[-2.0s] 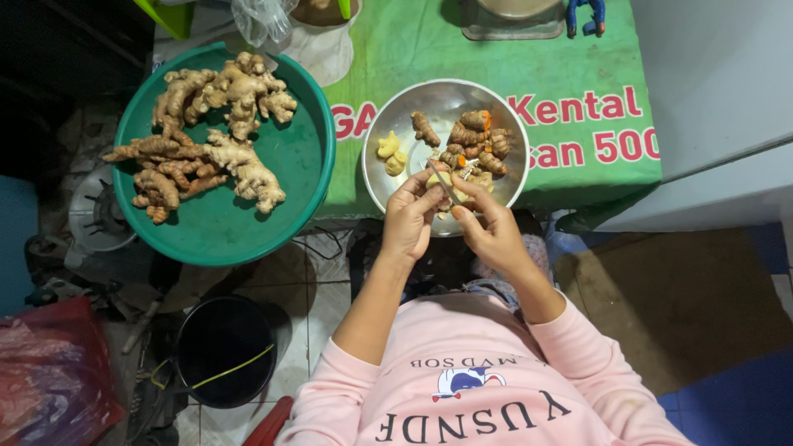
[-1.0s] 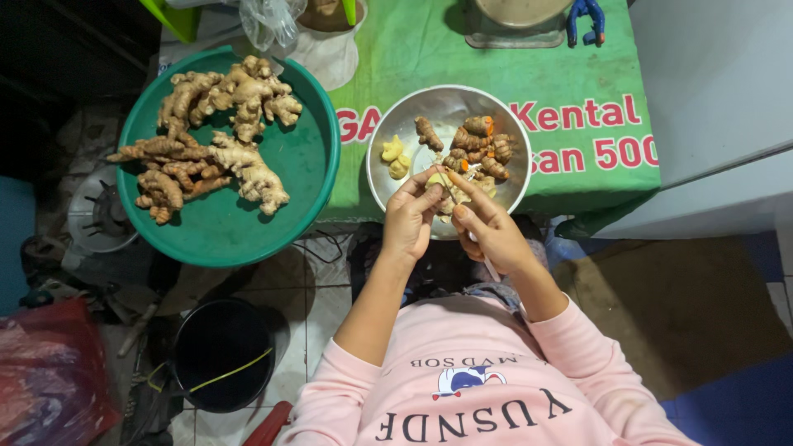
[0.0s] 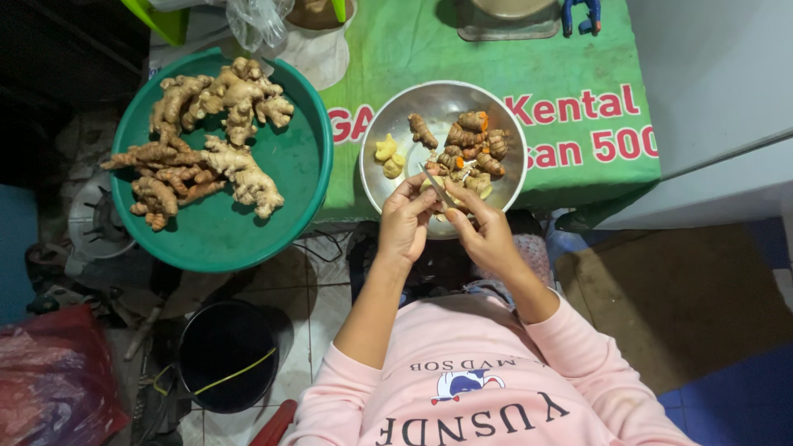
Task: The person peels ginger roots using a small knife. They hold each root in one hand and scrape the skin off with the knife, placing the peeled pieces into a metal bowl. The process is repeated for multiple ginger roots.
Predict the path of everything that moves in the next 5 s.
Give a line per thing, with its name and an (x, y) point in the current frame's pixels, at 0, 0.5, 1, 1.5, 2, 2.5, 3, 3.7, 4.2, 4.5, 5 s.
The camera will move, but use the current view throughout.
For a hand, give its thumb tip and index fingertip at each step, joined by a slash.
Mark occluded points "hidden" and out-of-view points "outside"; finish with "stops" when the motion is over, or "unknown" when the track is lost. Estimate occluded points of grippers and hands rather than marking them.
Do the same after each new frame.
small paring knife: (451, 206) (458, 210) (461, 214) (464, 208) (463, 211) (472, 199) (459, 206) (443, 208) (465, 208) (451, 208) (450, 208)
right hand: (452, 214)/(445, 185) (454, 217)/(447, 186) (461, 211)/(454, 181) (468, 201)/(448, 182) (465, 203)/(453, 180) (479, 192)/(467, 198) (457, 211)/(454, 178) (446, 216)/(445, 191) (469, 205)/(455, 182) (454, 219)/(450, 182) (451, 221)/(448, 187)

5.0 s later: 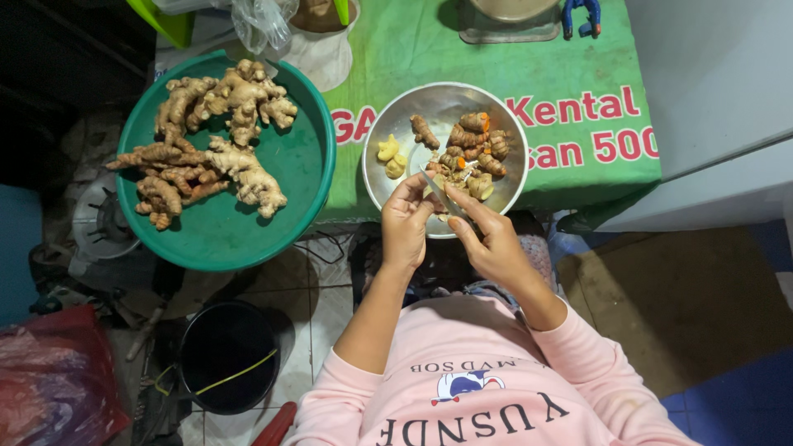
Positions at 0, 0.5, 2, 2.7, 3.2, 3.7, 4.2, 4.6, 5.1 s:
small paring knife: (451, 208) (450, 208) (459, 208) (475, 202) (452, 209) (449, 211) (451, 207) (454, 207) (460, 215)
left hand: (434, 198)/(431, 175) (435, 196)/(433, 175) (443, 200)/(445, 183) (433, 195)/(438, 175) (430, 197)/(426, 174) (433, 200)/(429, 176) (440, 198)/(439, 181) stops
right hand: (453, 221)/(449, 187) (449, 222)/(447, 191) (459, 212)/(451, 188) (477, 188)/(469, 206) (451, 221)/(449, 182) (450, 223)/(447, 192) (452, 216)/(452, 195) (452, 213)/(449, 187) (460, 207)/(447, 191)

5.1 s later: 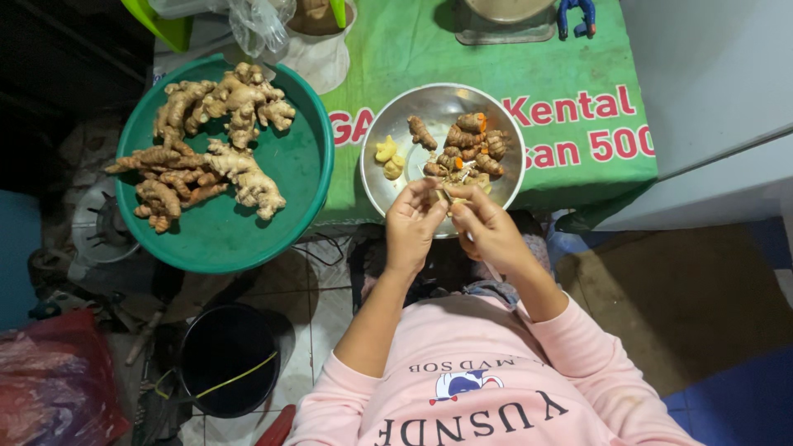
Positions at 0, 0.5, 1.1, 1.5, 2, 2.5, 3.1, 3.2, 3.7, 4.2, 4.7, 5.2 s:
small paring knife: (458, 216) (475, 211) (446, 211) (445, 211) (471, 211) (451, 211) (447, 209) (448, 208) (450, 209) (472, 205) (468, 213) (448, 210)
left hand: (443, 201)/(437, 182) (433, 195)/(438, 174) (428, 209)/(430, 170) (430, 204)/(429, 174) (433, 204)/(434, 174) (431, 202)/(431, 174) (434, 205)/(433, 175) (435, 205)/(432, 176) (436, 203)/(432, 176) (429, 200)/(431, 176) stops
right hand: (458, 207)/(445, 192) (474, 197)/(462, 173) (448, 225)/(443, 189) (446, 224)/(443, 195) (481, 201)/(463, 192) (455, 222)/(448, 183) (448, 221)/(443, 197) (446, 218)/(442, 197) (449, 218)/(440, 192) (484, 197)/(465, 185) (466, 203)/(461, 178) (449, 223)/(444, 188)

